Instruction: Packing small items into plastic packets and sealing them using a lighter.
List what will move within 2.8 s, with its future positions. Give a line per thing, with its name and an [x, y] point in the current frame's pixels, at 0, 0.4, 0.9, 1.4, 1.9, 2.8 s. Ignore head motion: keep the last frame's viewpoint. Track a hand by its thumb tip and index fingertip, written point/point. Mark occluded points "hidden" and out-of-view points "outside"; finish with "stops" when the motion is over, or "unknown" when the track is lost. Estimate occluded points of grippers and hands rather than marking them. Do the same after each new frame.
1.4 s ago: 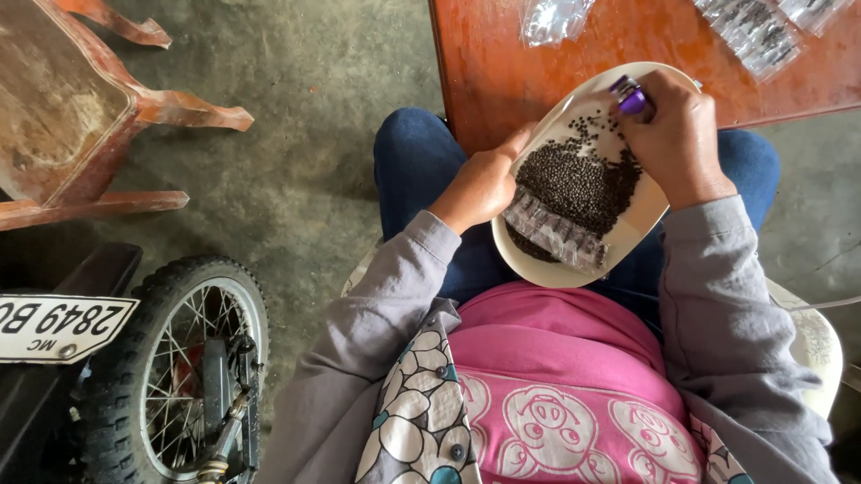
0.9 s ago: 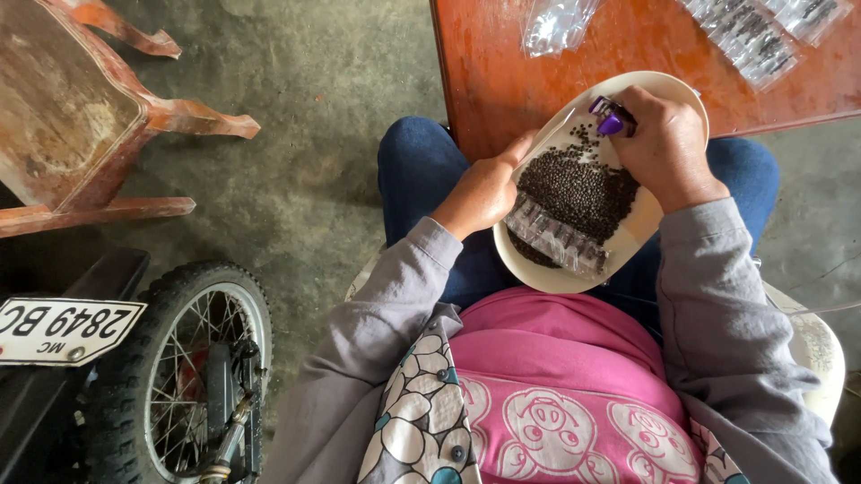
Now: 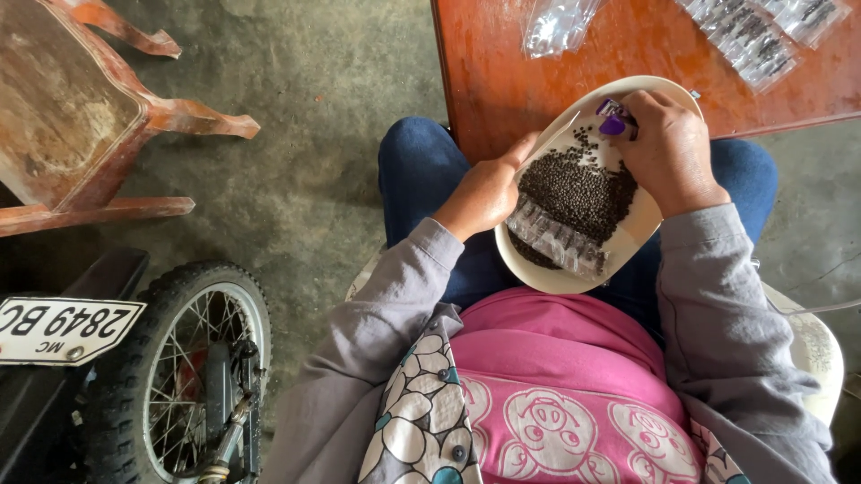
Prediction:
purple stapler: [615, 120] [611, 130] [680, 77] [741, 67] [740, 118] [667, 193]
narrow white paper strip: [552, 136] [553, 134] [536, 124] [524, 119] [511, 142] [486, 186]
left hand: [507, 180]/[534, 130] [504, 181]/[534, 127] [496, 180]/[527, 130] [498, 175]/[511, 129] [513, 194]/[514, 143] [510, 222]/[491, 182]
right hand: [617, 124]/[623, 112] [617, 127]/[612, 119] [681, 81]/[682, 68] [705, 87]/[722, 81] [672, 131]/[704, 121] [611, 212]/[634, 193]

